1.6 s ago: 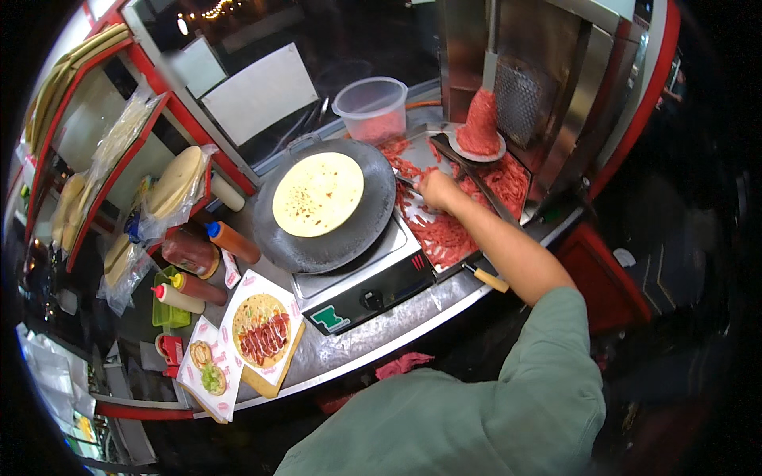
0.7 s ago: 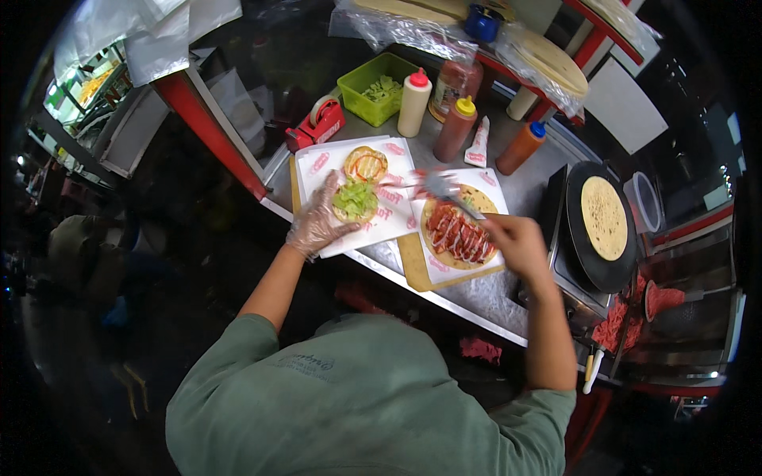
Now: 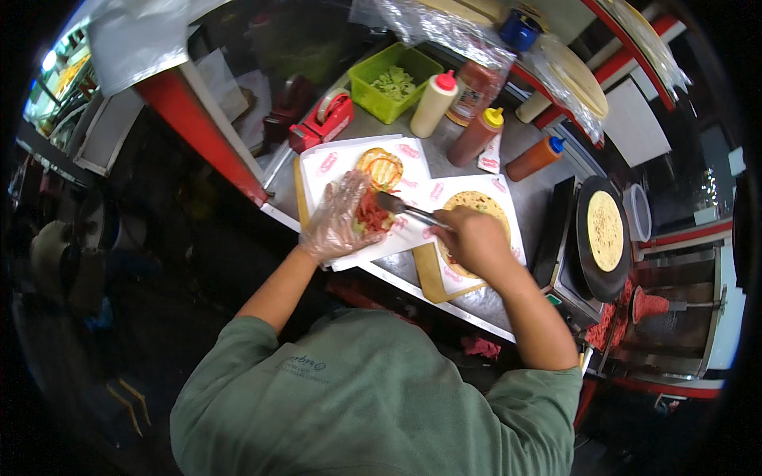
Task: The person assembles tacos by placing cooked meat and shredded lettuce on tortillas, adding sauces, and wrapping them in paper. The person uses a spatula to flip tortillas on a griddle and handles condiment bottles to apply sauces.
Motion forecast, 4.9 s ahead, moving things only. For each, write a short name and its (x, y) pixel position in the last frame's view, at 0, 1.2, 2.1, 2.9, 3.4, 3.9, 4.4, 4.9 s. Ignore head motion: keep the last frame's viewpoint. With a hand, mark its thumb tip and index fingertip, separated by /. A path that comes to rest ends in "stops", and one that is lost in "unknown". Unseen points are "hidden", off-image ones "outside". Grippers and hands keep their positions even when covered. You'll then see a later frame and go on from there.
metal tongs: (413, 212) (625, 276) (560, 220) (449, 231) (626, 284) (625, 285) (464, 199) (567, 242)
left hand: (382, 240)/(362, 176) (477, 274)/(485, 250) (356, 231)/(318, 179) (348, 240)/(342, 234) (293, 190)/(283, 190) (328, 192)/(317, 179) (364, 201)/(355, 193) (299, 199)/(298, 191)
right hand: (432, 236)/(439, 221) (621, 280)/(620, 275) (568, 249)/(568, 232) (449, 261)/(462, 243) (621, 291)/(615, 293) (622, 298)/(620, 299) (476, 222)/(476, 212) (561, 273)/(565, 262)

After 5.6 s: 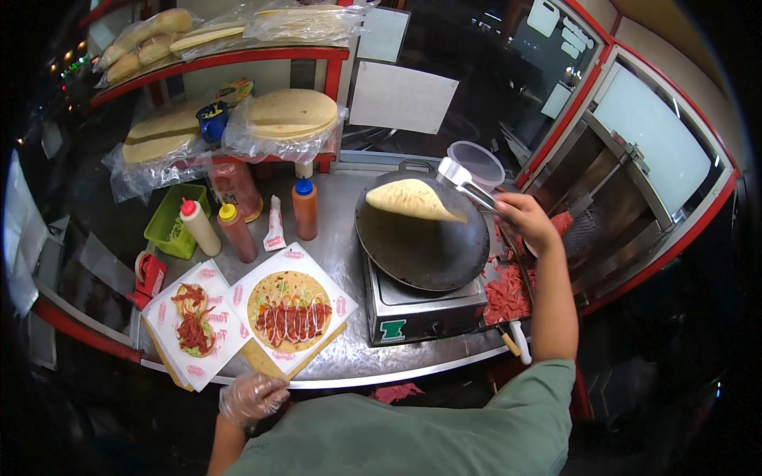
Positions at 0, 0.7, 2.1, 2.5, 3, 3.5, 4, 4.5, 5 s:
metal tongs: (474, 190) (475, 235) hidden hidden hidden hidden (497, 284) stops
plain toasted tortilla: (412, 200) (435, 224) stops
white sauce bottle with red cap: (200, 227) (200, 227) (259, 307) (231, 285) (232, 266) (210, 338) (213, 221) stops
left hand: (286, 395)/(283, 387) (375, 400)/(374, 390) (211, 417)/(210, 390) (180, 392)/(179, 378) (202, 398)/(206, 386) (186, 290)/(199, 283) (223, 217)/(194, 188) (252, 317)/(244, 306) (261, 312)/(259, 303)
right hand: (498, 205)/(489, 207) (492, 246)/(494, 232) (238, 298)/(248, 275) (196, 301)/(205, 283) (196, 278)/(207, 267) (224, 412)/(205, 350) (309, 370)/(306, 358) (298, 265)/(295, 253) (293, 257)/(309, 244)

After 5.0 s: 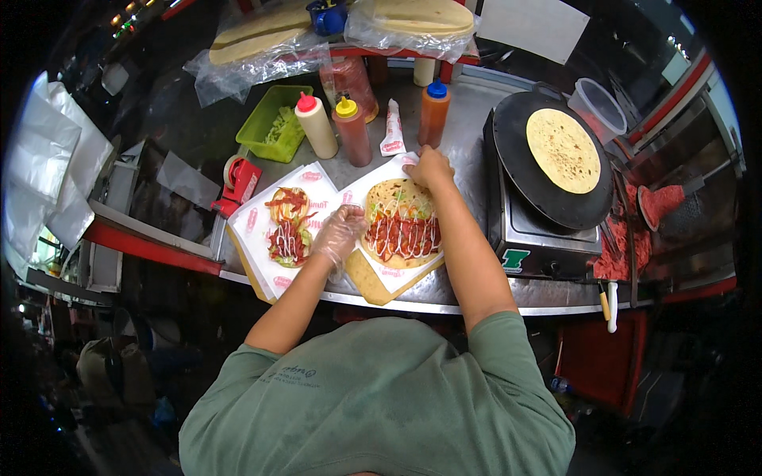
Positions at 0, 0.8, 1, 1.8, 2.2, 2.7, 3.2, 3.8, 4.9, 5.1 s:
tortilla filled with meat and sauce: (401, 223) (408, 219) (394, 228) (415, 244) (412, 253) (397, 249) hidden hidden hidden hidden
left hand: (365, 224)/(363, 214) (387, 228)/(390, 221) (391, 244)/(394, 232) (403, 262)/(407, 236) (388, 268)/(400, 251) (390, 263)/(390, 249) (391, 225)/(385, 216) (357, 230)/(353, 214) (369, 231)/(364, 222) (378, 241)/(373, 234)
right hand: (405, 168)/(423, 156) (402, 179)/(400, 174) (403, 219)/(403, 214) (398, 282)/(397, 271) (403, 293)/(395, 285) (403, 254)/(405, 252) (404, 239)/(405, 231) (399, 226)/(398, 222) (406, 220)/(405, 209) (413, 249)/(410, 237)

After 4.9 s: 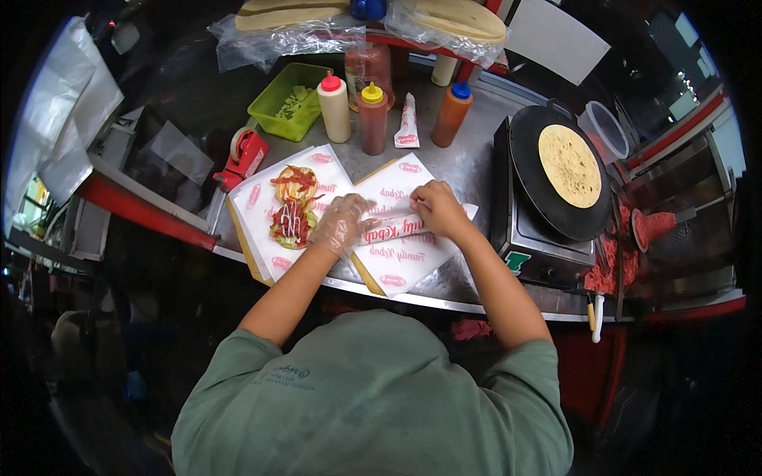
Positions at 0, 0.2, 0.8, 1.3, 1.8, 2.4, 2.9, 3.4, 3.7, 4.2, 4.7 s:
metal tongs: hidden hidden (601, 245) (606, 161) (639, 222) hidden hidden hidden hidden (603, 258) (603, 258)
plain toasted tortilla: (569, 165) (569, 165) (569, 165) (571, 170) (556, 153) stops
printed kebab wrapping paper: (399, 225) (407, 229) (396, 218) (401, 213) (402, 215) (398, 226) (442, 224) (412, 225) (410, 225) (413, 216) (420, 198)
left hand: (375, 219)/(370, 209) (382, 230)/(377, 222) (377, 230)/(377, 209) (375, 228)/(378, 207) (378, 233)/(383, 212) (403, 241)/(405, 220) (387, 269)/(390, 254) (401, 242)/(401, 224) (399, 246)/(394, 225) (424, 244)/(429, 208) (405, 209)/(405, 201)
right hand: (412, 213)/(412, 202) (418, 242)/(417, 230) (596, 251)/(604, 251) (605, 174)/(603, 182) (632, 233)/(633, 225) (398, 207)/(392, 188) (233, 182)/(235, 189) (401, 196)/(406, 209) (413, 228)/(413, 242) (398, 250)/(410, 208) (433, 217)/(440, 215)

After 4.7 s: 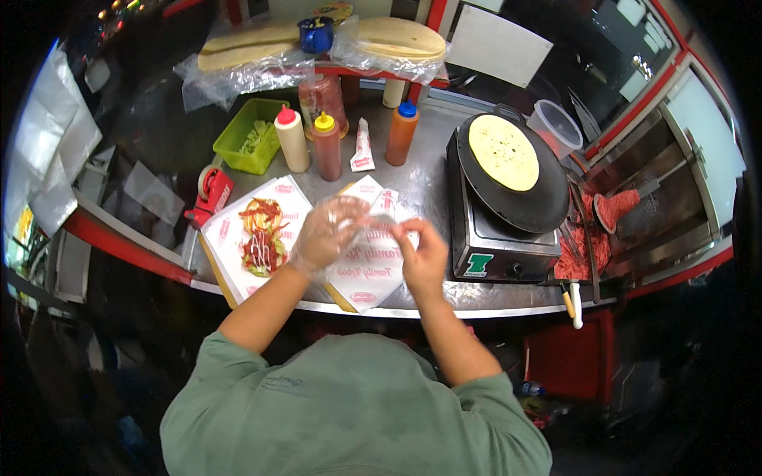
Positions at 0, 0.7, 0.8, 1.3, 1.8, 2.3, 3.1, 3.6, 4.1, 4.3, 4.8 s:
metal tongs: (570, 242) (570, 242) (570, 242) (570, 242) (570, 242) (570, 242) (570, 242) (570, 242) (570, 242) (554, 226) (551, 224)
printed kebab wrapping paper: (375, 217) (404, 236) (405, 237) (385, 242) (375, 238) (394, 205) (395, 216) stops
top burger bun: (262, 217) (262, 217) (262, 217) (262, 217) (262, 217) (262, 217) (262, 253) stops
left hand: (363, 228)/(362, 221) (381, 289)/(380, 282) (372, 302)/(370, 295) (371, 275)/(370, 264) (361, 267)/(355, 264) (251, 193)/(251, 189) (268, 283)/(268, 260) (248, 233)/(252, 215) (261, 180)/(260, 164) (372, 267)/(371, 249) (429, 345)/(428, 334)
right hand: (390, 232)/(397, 229) (201, 208)/(207, 212) (199, 208)/(202, 213) (240, 255)/(240, 249) (372, 249)/(386, 220) (373, 227)/(373, 207) (313, 251)/(311, 237) (409, 278)/(408, 267) (589, 244)/(592, 237) (562, 244)/(570, 235) (558, 242)/(564, 234)

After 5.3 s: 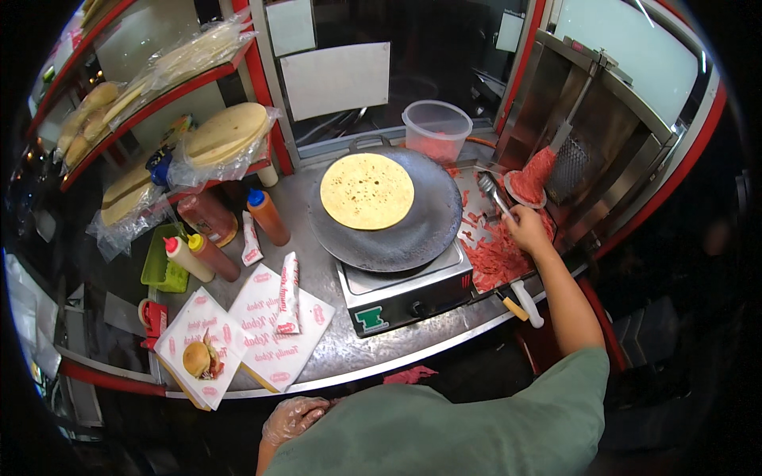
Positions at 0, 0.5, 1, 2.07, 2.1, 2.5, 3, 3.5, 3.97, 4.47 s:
metal tongs: (497, 196) (396, 184) (388, 194) (408, 197) (421, 197) (443, 151) (387, 132) (387, 180) (474, 157) hidden
plain toasted tortilla: (367, 190) (367, 190) (370, 192) (369, 216) (385, 218) (398, 139) (372, 146) (365, 188) (375, 175) (375, 175)
left hand: (324, 413)/(325, 405) (294, 401)/(297, 394) (290, 404)/(294, 396) (327, 404)/(326, 397) (325, 405)/(324, 397) (322, 396)/(321, 389) (340, 396)/(340, 389) (334, 402)/(333, 394) (328, 406)/(326, 396) (184, 350)/(186, 338)
right hand: (500, 219)/(507, 213) (411, 197)/(420, 187) (406, 198)/(414, 193) (422, 199)/(432, 205) (439, 193)/(447, 196) (466, 165)/(460, 149) (404, 143)/(411, 141) (407, 193)/(409, 181) (477, 172)/(477, 165) (424, 265)/(424, 255)

